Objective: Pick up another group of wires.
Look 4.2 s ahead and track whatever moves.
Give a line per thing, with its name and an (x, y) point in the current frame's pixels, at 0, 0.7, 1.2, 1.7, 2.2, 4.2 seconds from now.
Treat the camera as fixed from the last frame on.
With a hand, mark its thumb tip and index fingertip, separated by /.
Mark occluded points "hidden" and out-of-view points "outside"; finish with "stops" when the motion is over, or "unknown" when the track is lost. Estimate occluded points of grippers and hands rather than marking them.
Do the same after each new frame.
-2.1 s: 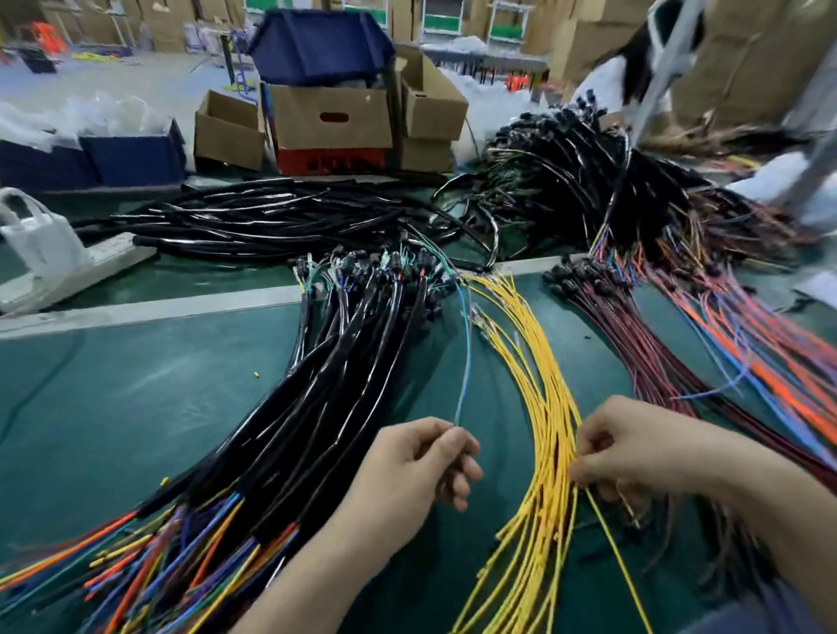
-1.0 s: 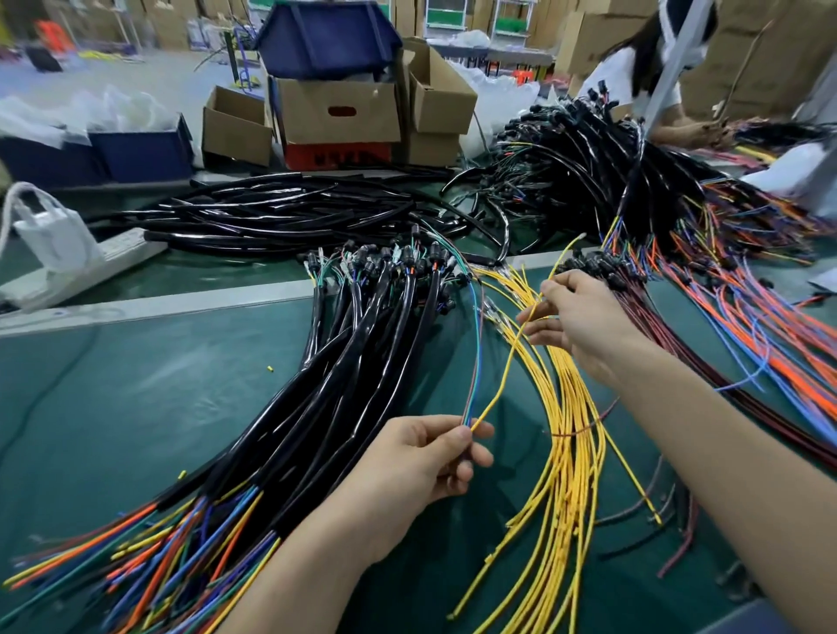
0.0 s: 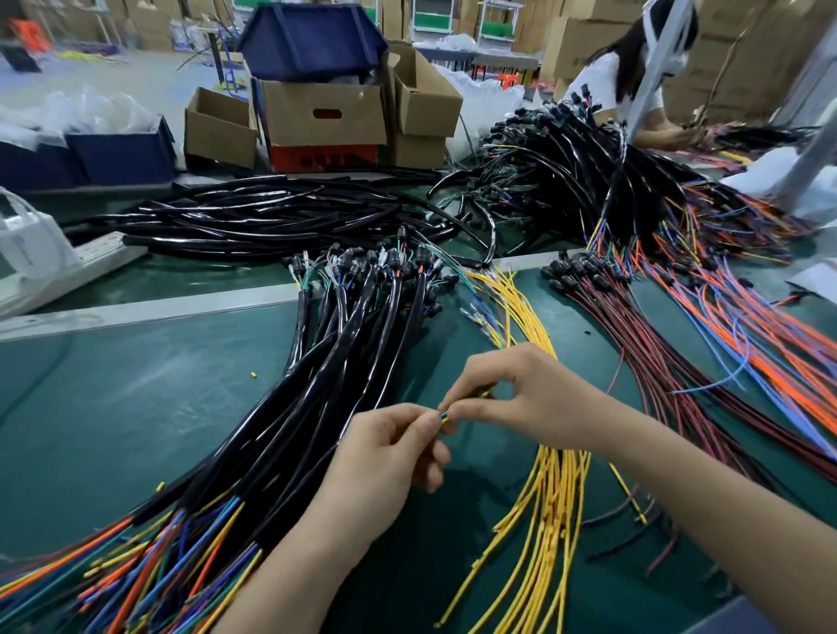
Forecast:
bunch of thin multicolored wires: (489, 382) (496, 368) (492, 368) (494, 374) (507, 390) (515, 386)
left hand: (434, 412)/(456, 434) (422, 393)/(428, 401) (422, 405)/(424, 402) (428, 402)/(423, 401) (441, 428)/(451, 441) (463, 425)/(455, 444)
right hand: (446, 411)/(441, 411) (455, 391)/(455, 395) (455, 389)/(460, 396) (444, 393)/(447, 405) (463, 405)/(460, 410) (608, 190)/(607, 197)

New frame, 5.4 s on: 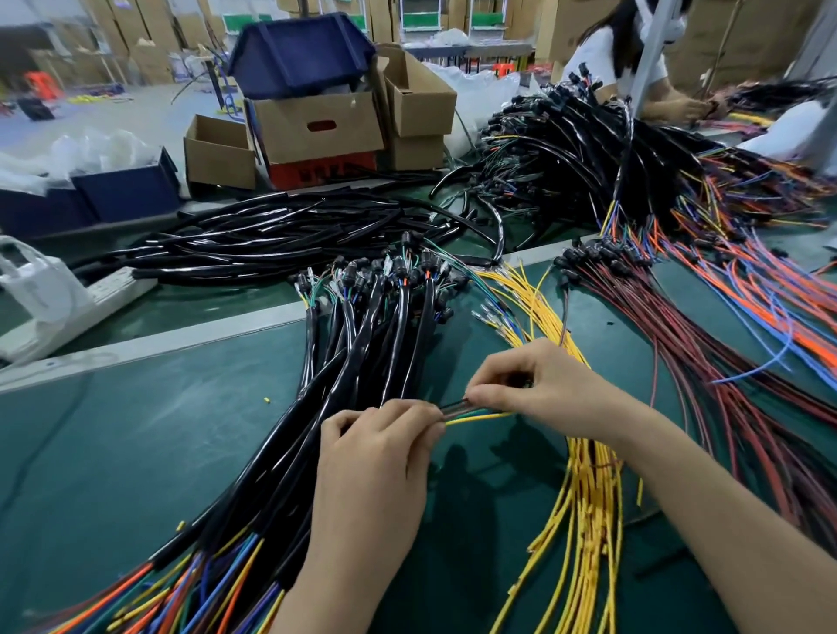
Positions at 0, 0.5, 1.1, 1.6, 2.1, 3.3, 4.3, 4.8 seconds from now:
bunch of thin multicolored wires: (504, 403) (512, 395) (497, 387) (501, 401) (509, 399) (521, 382) (520, 390) (520, 393)
orange and blue wire pair with connector: hidden hidden hidden hidden hidden hidden (768, 264) (814, 116)
left hand: (439, 425)/(450, 428) (427, 424)/(438, 422) (404, 402)/(423, 396) (412, 410)/(417, 374) (420, 408)/(427, 411) (417, 434)/(438, 449) unknown
right hand: (462, 392)/(466, 407) (437, 406)/(432, 408) (446, 391)/(448, 395) (454, 404)/(454, 408) (454, 400)/(442, 406) (737, 309)/(748, 314) (696, 271)/(719, 274) (809, 31)/(799, 47)

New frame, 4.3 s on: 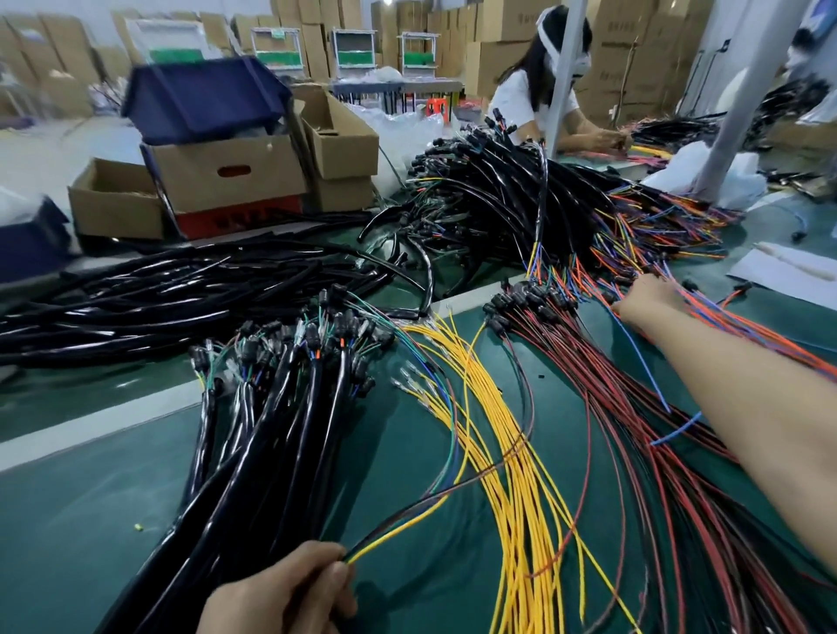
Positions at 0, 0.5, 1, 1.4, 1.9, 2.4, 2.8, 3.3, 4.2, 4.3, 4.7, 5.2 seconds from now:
bunch of thin multicolored wires: (444, 481) (444, 486) (442, 499) (429, 503) (417, 499) (402, 488) (402, 482) (411, 494) (418, 502) stops
orange and blue wire pair with connector: (680, 298) (701, 166) (361, 401) (431, 434) (441, 459) (451, 451) (452, 461) (465, 460) (469, 480) (468, 481) (475, 481) (478, 476)
right hand: (619, 307)/(639, 308) (686, 90)/(679, 103) (502, 259)/(488, 271) (544, 327)/(552, 311) (295, 510)/(267, 509) (350, 486)/(354, 505) (355, 483)/(350, 496) (376, 495)/(372, 513) (331, 518)/(344, 527) (328, 523)/(341, 530) (340, 518)/(350, 522) (336, 518)/(348, 521)

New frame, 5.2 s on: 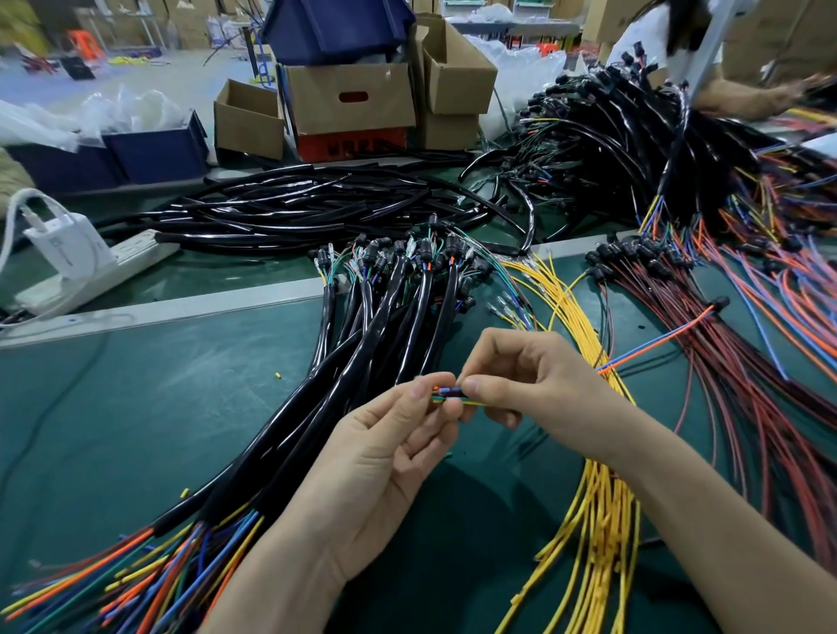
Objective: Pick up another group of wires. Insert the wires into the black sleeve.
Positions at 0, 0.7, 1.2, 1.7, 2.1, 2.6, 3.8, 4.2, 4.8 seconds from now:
bunch of thin multicolored wires: (536, 383) (548, 388) (565, 389) (565, 388) (568, 383) (584, 379) (592, 385) (590, 386) (594, 391)
orange and blue wire pair with connector: (599, 370) (604, 380) (609, 375) (629, 365) (629, 365) (652, 370) (645, 382) (637, 384) (640, 388)
glossy black sleeve tube: hidden hidden hidden hidden (248, 218) (151, 306) (310, 384) (301, 395) (295, 408)
left hand: (425, 384)/(456, 380) (432, 392)/(442, 382) (431, 440)/(447, 430) (276, 243)/(284, 216) (294, 223)/(294, 212) (269, 285)/(291, 285) (434, 380)/(431, 355) (442, 382)/(436, 347) (448, 392)/(441, 365)
right hand: (454, 387)/(465, 391) (444, 397)/(453, 397) (436, 426)/(438, 419) (437, 400)/(440, 401) (440, 393)/(442, 395) (463, 362)/(475, 370) (462, 379)/(444, 366) (461, 379)/(443, 369) (454, 384)/(459, 386)

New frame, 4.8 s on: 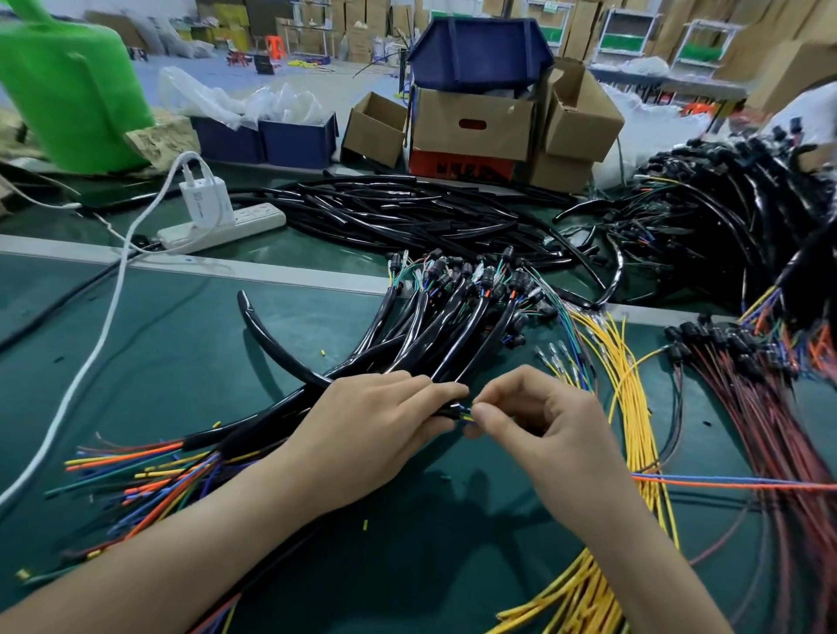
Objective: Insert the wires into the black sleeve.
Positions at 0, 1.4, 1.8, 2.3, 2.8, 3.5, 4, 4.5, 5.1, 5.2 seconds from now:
bunch of thin multicolored wires: (608, 464) (642, 466) (654, 467) (652, 435) (652, 429) (613, 227) (642, 505) (624, 504) (636, 480) (636, 478)
orange and blue wire pair with connector: (660, 478) (700, 479) (713, 481) (698, 449) (692, 438) (644, 223) (661, 505) (643, 504) (645, 478) (646, 477)
glossy black sleeve tube: (320, 382) (315, 402) (339, 392) (336, 374) (346, 371) (224, 205) (263, 420) (277, 448) (301, 428) (301, 425)
left hand: (459, 414)/(464, 388) (475, 421)/(473, 421) (497, 430)/(494, 419) (490, 376)/(475, 390) (509, 361)/(484, 380) (395, 193)/(374, 246) (445, 458)/(420, 457) (468, 479)/(443, 500) (479, 464)/(456, 457) (481, 458)/(457, 453)
right hand: (469, 409)/(470, 412) (474, 424)/(480, 411) (493, 401)/(498, 405) (530, 369)/(532, 424) (500, 387)/(555, 421) (770, 235)/(787, 214) (449, 509)/(448, 458) (468, 520)/(455, 466) (486, 472)/(525, 490) (471, 469)/(512, 478)

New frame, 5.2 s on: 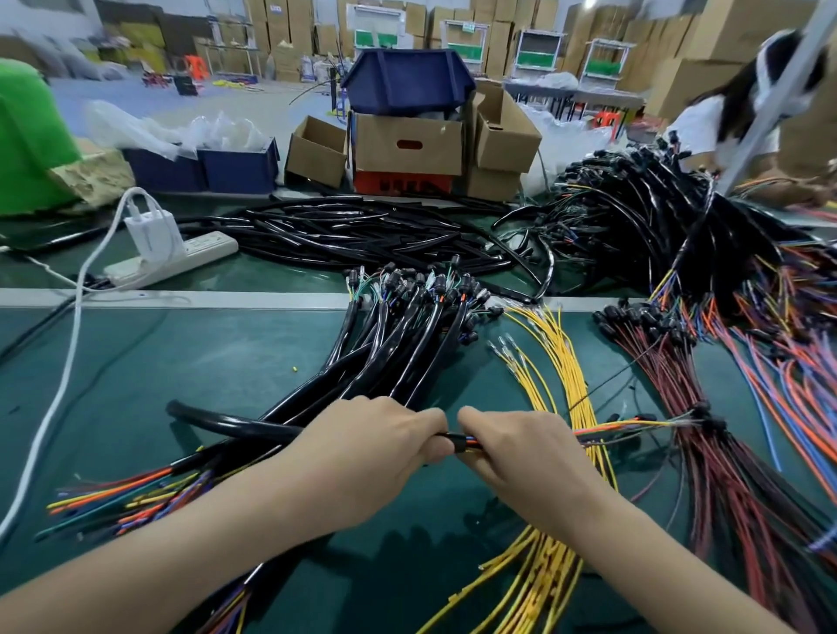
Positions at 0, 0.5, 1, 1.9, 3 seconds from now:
bunch of thin multicolored wires: (575, 434) (545, 424) (509, 428) (503, 433) (520, 450)
orange and blue wire pair with connector: (582, 431) (532, 425) (493, 426) (496, 432) hidden
glossy black sleeve tube: (288, 434) (280, 420) (269, 432) (288, 431) (269, 428)
left hand: (452, 438)/(430, 440) (440, 416)/(423, 422) (436, 421)/(419, 429) (414, 446)/(400, 423) (480, 458)/(433, 439)
right hand: (444, 450)/(479, 452) (470, 431)/(494, 438) (484, 429)/(512, 431) (516, 451)/(536, 468) (479, 464)/(526, 473)

